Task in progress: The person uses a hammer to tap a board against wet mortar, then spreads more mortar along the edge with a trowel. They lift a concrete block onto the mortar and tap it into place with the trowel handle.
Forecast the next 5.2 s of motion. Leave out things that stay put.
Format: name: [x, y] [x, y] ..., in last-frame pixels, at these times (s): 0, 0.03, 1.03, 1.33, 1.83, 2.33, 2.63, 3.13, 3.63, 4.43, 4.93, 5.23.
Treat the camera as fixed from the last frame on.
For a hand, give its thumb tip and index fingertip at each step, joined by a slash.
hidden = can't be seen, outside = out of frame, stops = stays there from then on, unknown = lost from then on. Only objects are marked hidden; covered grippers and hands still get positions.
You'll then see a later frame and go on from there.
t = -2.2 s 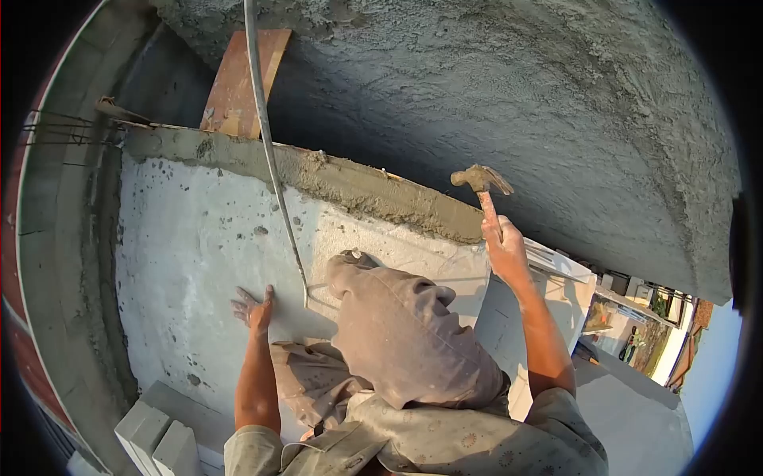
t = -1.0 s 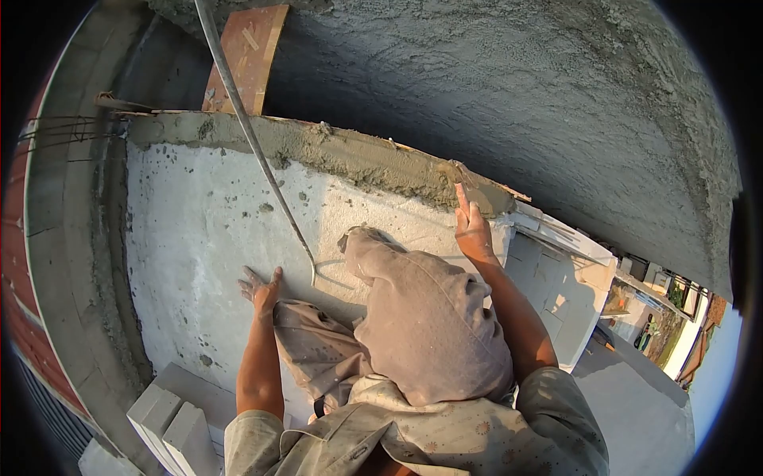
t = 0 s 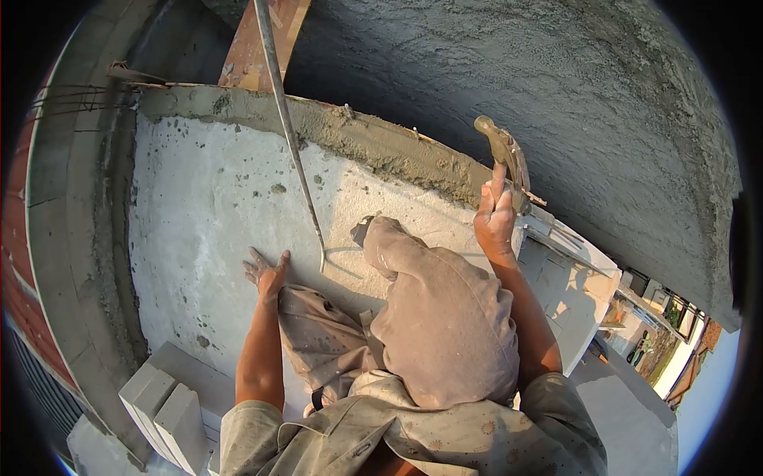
claw hammer with orange handle: [501, 167] [500, 176] [464, 179] [452, 193] [507, 228] [553, 218] [545, 221] [563, 240] [519, 244] [529, 234] [560, 237] [580, 234]
right hand: [480, 192]/[494, 168] [481, 193]/[497, 170] [458, 203]/[462, 182] [456, 214]/[464, 209] [504, 251]/[511, 244] [541, 242]/[550, 227] [534, 248]/[545, 238] [548, 242]/[556, 224] [521, 256]/[525, 239] [525, 251]/[535, 237] [543, 244]/[558, 232] [555, 240]/[572, 229]

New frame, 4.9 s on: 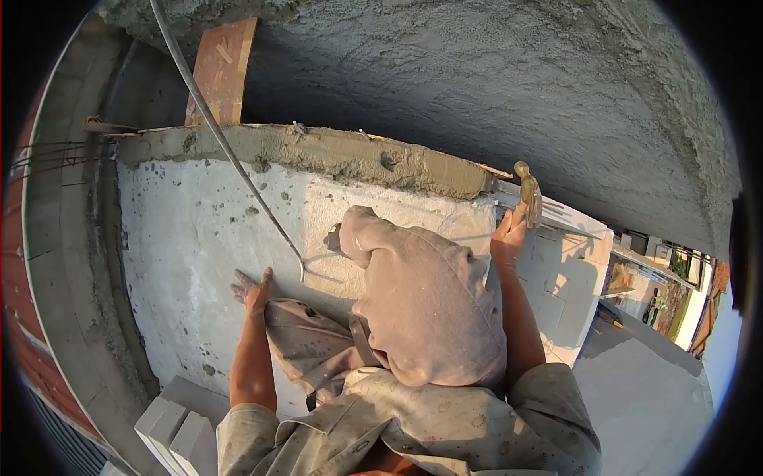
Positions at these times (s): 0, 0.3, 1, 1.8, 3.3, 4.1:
claw hammer with orange handle: [525, 202] [546, 195] [392, 156] [374, 153] [298, 174] [338, 232]
long metal rod with hooked end: [218, 134] [218, 134] [218, 134] [218, 134] [218, 134] [225, 100]
right hand: [508, 213]/[522, 198] [522, 206]/[537, 192] [412, 170]/[416, 155] [400, 155]/[402, 148] [316, 166]/[319, 151] [351, 233]/[350, 217]

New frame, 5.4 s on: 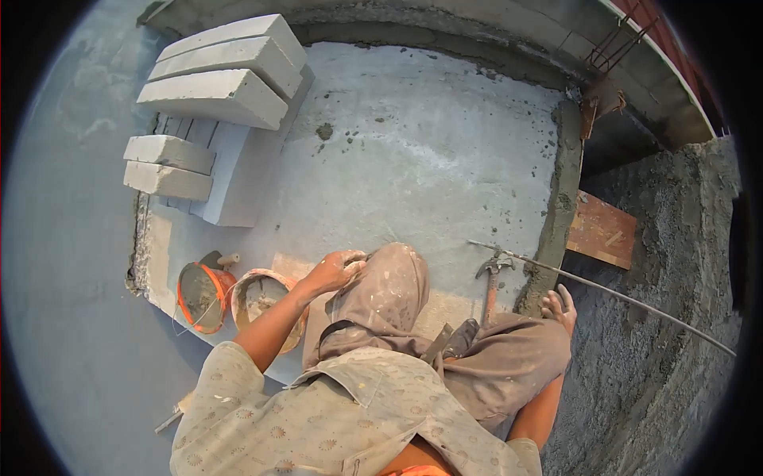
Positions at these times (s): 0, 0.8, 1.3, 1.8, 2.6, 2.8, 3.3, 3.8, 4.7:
pointed masonry trowel: [219, 261] [219, 261] [227, 261] [228, 265] [338, 194] [387, 214] [401, 231] [392, 226] [327, 248]
pale cement-crusted bucket: [267, 309] [267, 309] [267, 309] [267, 309] [267, 309] [267, 309] [271, 305] [292, 224] [299, 217]
bright orange mortar bucket: [204, 296] [204, 296] [204, 296] [204, 296] [204, 296] [204, 296] [204, 296] [204, 296] [237, 299]
left hand: [363, 264]/[362, 257] [204, 291]/[207, 287] [228, 250]/[232, 253] [226, 250]/[229, 247] [362, 293]/[357, 263] [266, 293]/[258, 282] [255, 325]/[271, 321] [270, 253]/[294, 243] [258, 311]/[261, 307]
right hand: [553, 295]/[559, 286] [515, 284]/[525, 281] [542, 299]/[546, 292] [531, 287]/[541, 282] [339, 254]/[351, 243] [405, 269]/[410, 260] [417, 282]/[422, 277] [411, 282]/[419, 272] [366, 300]/[373, 279]

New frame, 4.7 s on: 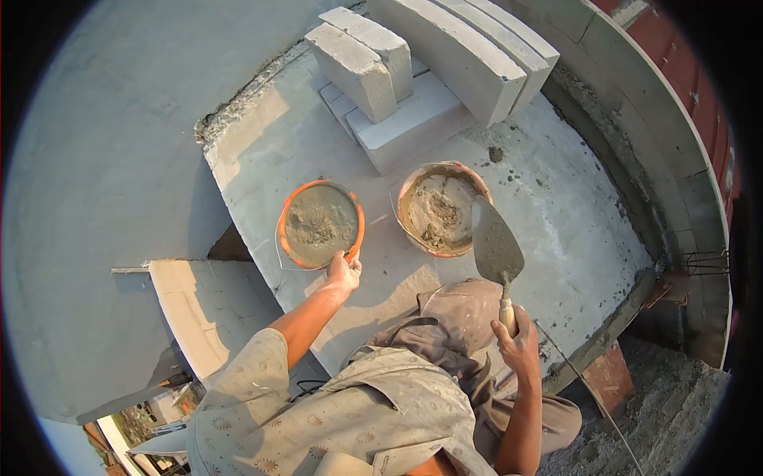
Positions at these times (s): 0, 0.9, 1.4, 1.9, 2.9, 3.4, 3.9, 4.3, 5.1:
pointed masonry trowel: [501, 264] [378, 246] [554, 311] [537, 461] [485, 441] [474, 436] [464, 441] [524, 388] [438, 443]
bright orange mortar bucket: [321, 225] [338, 235] stops
left hand: [339, 252]/[342, 250] [354, 266]/[367, 273] [432, 296]/[422, 301] [503, 301]/[490, 278] [505, 321]/[509, 304] [506, 320]/[510, 303] [505, 319]/[509, 302] [504, 316]/[508, 300] [501, 313]/[504, 298]
right hand: [496, 323]/[507, 310] [388, 268]/[388, 266] [534, 360]/[539, 331] outside/[520, 474] [464, 435]/[463, 438] [454, 428]/[449, 428] [443, 436]/[438, 434] [510, 392]/[505, 391] [423, 443]/[419, 445]

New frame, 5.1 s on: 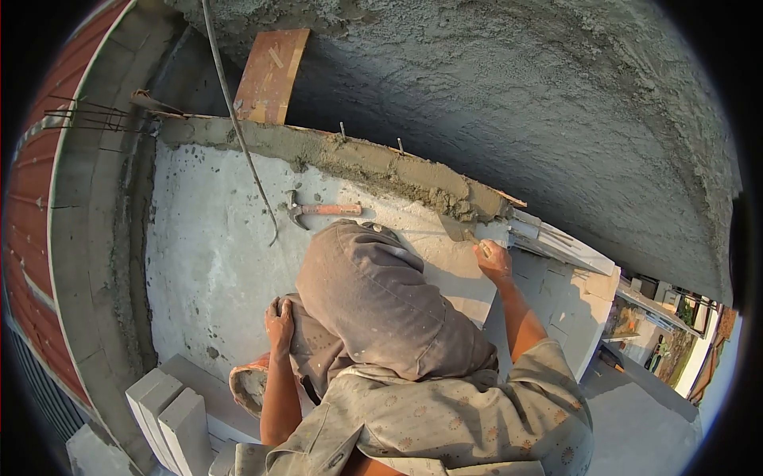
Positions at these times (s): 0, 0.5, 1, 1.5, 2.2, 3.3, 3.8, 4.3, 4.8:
pointed masonry trowel: [464, 233] [526, 216] [519, 203] [470, 217] [340, 169] [435, 203] [475, 222] [489, 223] [461, 211]
right hand: [475, 248]/[482, 243] [534, 239]/[539, 225] [523, 239]/[534, 223] [475, 230]/[469, 240] [342, 181]/[347, 192] [439, 220]/[442, 229] [473, 237]/[469, 247] [485, 236]/[479, 246] [460, 227]/[459, 240]

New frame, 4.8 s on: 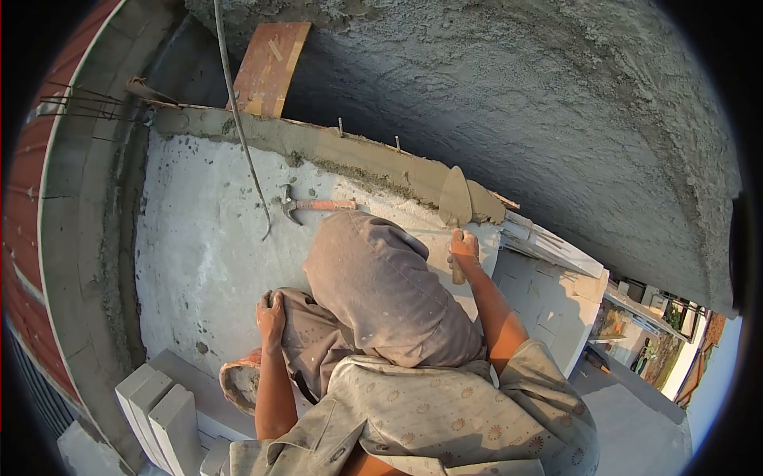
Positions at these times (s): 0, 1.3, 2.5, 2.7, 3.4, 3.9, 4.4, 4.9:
pointed masonry trowel: [457, 212] [438, 192] [240, 134] [245, 125] [288, 146] [316, 150] [212, 416] [286, 452]
pale cement-crusted bucket: [244, 382] [244, 382] [244, 382] [244, 382] [244, 382] [244, 382] [255, 391] [251, 438]
left hand: [278, 293]/[270, 291] [276, 294]/[269, 292] [268, 294]/[264, 296] [268, 293]/[265, 296] [270, 295]/[266, 296] [233, 363]/[230, 355] [256, 418]/[261, 417] [321, 463]/[334, 457]
right hand: [455, 228]/[454, 240] [453, 217]/[458, 208] [253, 140]/[264, 144] [254, 128]/[264, 136] [296, 149]/[309, 157] [371, 179]/[379, 173] [208, 410]/[201, 402] [293, 448]/[293, 443]

